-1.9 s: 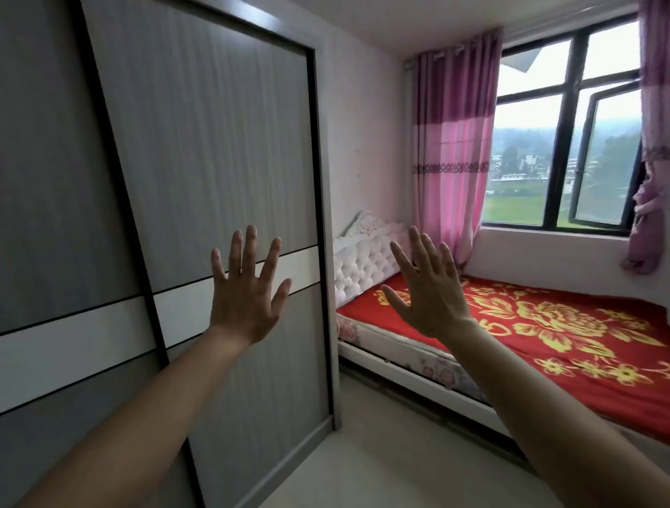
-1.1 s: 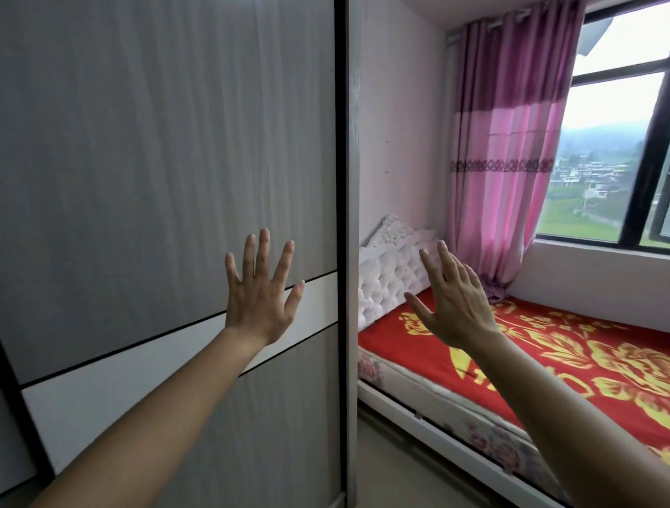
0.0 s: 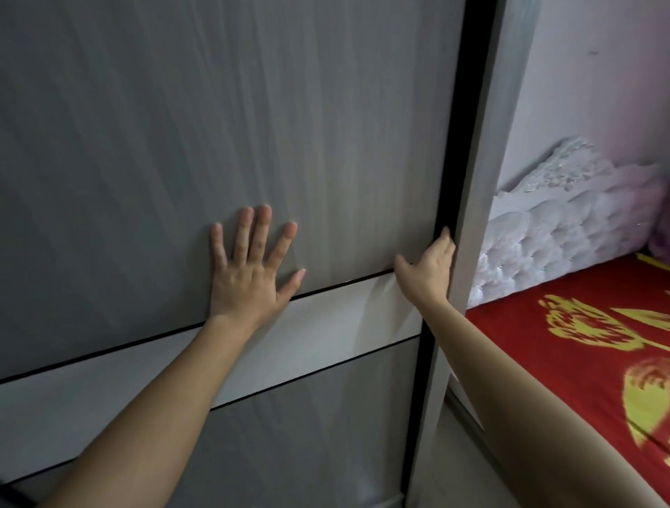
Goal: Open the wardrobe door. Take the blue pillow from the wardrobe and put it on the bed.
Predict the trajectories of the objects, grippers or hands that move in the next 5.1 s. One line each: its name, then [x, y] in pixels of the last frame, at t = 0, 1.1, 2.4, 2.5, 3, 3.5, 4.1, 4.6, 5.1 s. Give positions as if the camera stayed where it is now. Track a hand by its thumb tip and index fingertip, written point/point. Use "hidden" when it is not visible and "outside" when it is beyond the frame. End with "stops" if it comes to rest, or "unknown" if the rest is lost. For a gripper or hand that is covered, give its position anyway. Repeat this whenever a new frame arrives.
gray sliding wardrobe door with white stripe: [241, 272] [98, 306] outside outside outside stops
left hand: [302, 270]/[288, 221] [149, 301]/[116, 255] outside outside [50, 457]/[43, 410] [257, 381]/[258, 348] [273, 401]/[268, 382] [285, 489]/[280, 461] [279, 490]/[281, 464]
right hand: [401, 259]/[446, 230] [305, 308]/[335, 252] [48, 406]/[40, 342] [39, 413]/[31, 346] [110, 422]/[110, 374] [334, 375]/[338, 341] [322, 393]/[324, 372] [322, 477]/[314, 448] [322, 466]/[314, 448]

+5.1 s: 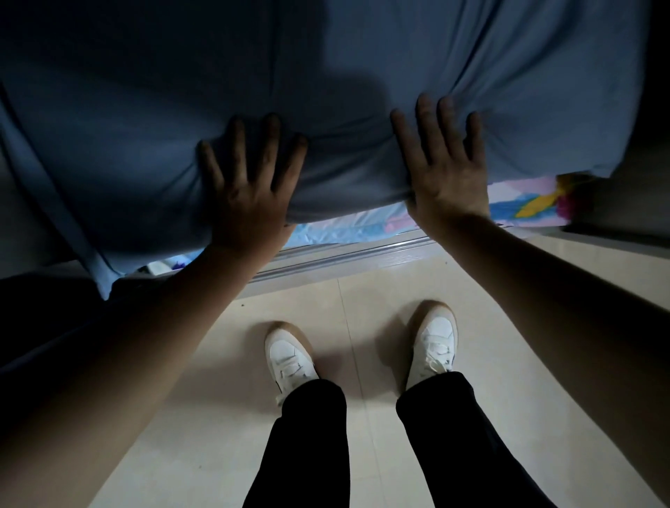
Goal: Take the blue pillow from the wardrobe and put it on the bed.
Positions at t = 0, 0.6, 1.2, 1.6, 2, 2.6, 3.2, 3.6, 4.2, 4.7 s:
blue pillow: [335, 100] outside [648, 311] hidden hidden hidden hidden hidden hidden hidden
left hand: [291, 198]/[295, 138] outside unknown
right hand: [418, 166]/[406, 109] outside unknown

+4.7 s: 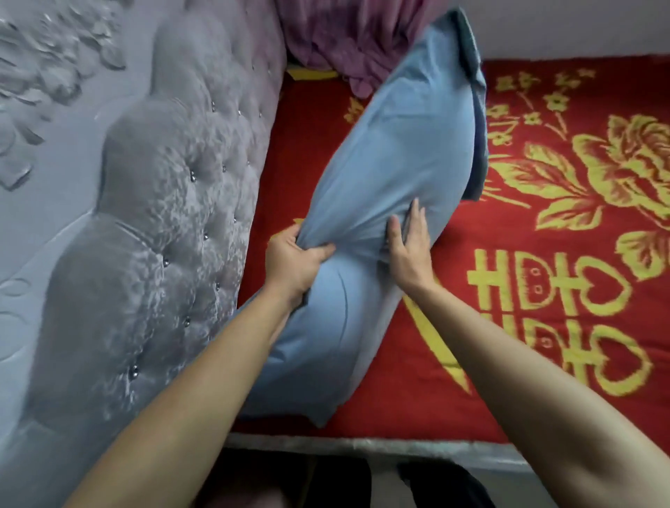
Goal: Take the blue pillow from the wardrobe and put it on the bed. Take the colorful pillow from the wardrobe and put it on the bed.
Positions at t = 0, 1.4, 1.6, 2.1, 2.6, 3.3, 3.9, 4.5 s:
blue pillow: [361, 230] [350, 236] [322, 223] [315, 243] [327, 243] stops
left hand: [337, 250]/[327, 231] [286, 229]/[282, 231] [259, 214]/[255, 218] [284, 278]/[264, 263] [290, 280]/[267, 264] [362, 286]/[291, 214] unknown
right hand: [392, 219]/[416, 202] [376, 245]/[413, 231] [358, 228]/[391, 215] [338, 289]/[356, 269] [344, 287]/[360, 263] [461, 208]/[490, 109] unknown

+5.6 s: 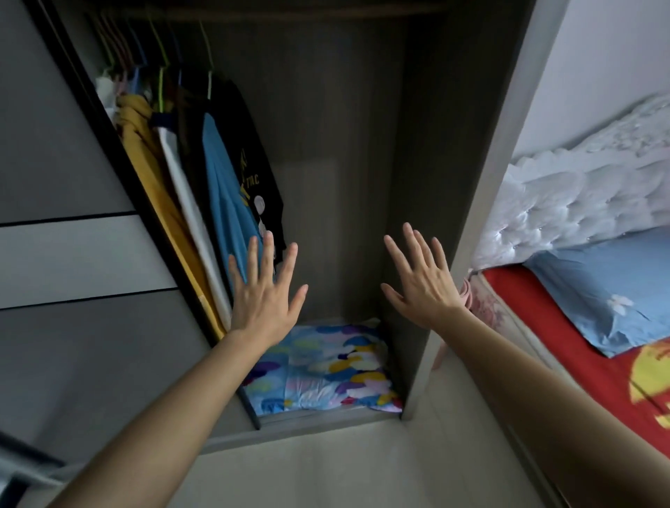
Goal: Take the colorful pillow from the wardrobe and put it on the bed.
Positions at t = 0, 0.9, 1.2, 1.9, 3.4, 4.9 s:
colorful feather-print pillow: [319, 369] [319, 369] [319, 369] [325, 400] [367, 409] outside
left hand: [305, 285]/[289, 243] [310, 308]/[305, 290] [307, 356]/[305, 340] [305, 389]/[306, 384] [329, 360]/[347, 349] outside
right hand: [384, 283]/[391, 236] [342, 312]/[346, 290] [329, 365]/[334, 345] [329, 403]/[335, 377] [368, 383]/[373, 360] outside

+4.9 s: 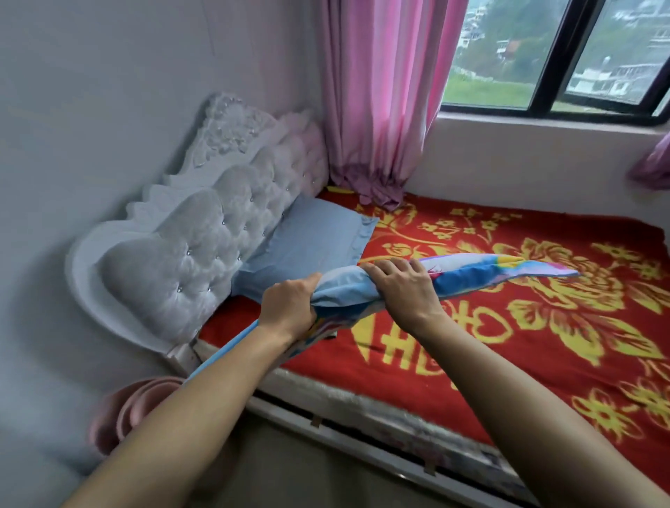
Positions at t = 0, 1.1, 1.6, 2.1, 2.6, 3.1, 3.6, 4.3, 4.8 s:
colorful feather-print pillow: [356, 293] [333, 189] [312, 209] [307, 250] [309, 257] [302, 241] [301, 236] [304, 244] [303, 242]
left hand: [308, 300]/[320, 280] [308, 187]/[317, 183] [302, 192]/[298, 193] [291, 230]/[285, 230] [276, 242]/[266, 249] [273, 221]/[265, 217] [271, 237]/[262, 235] [274, 242]/[264, 238] [309, 218]/[307, 209]
right hand: [380, 287]/[367, 263] [352, 184]/[346, 171] [333, 214]/[347, 210] [306, 255]/[317, 255] [332, 261]/[345, 277] [321, 237]/[340, 251] [311, 224]/[327, 217] [321, 248]/[337, 247] [313, 236]/[332, 232]

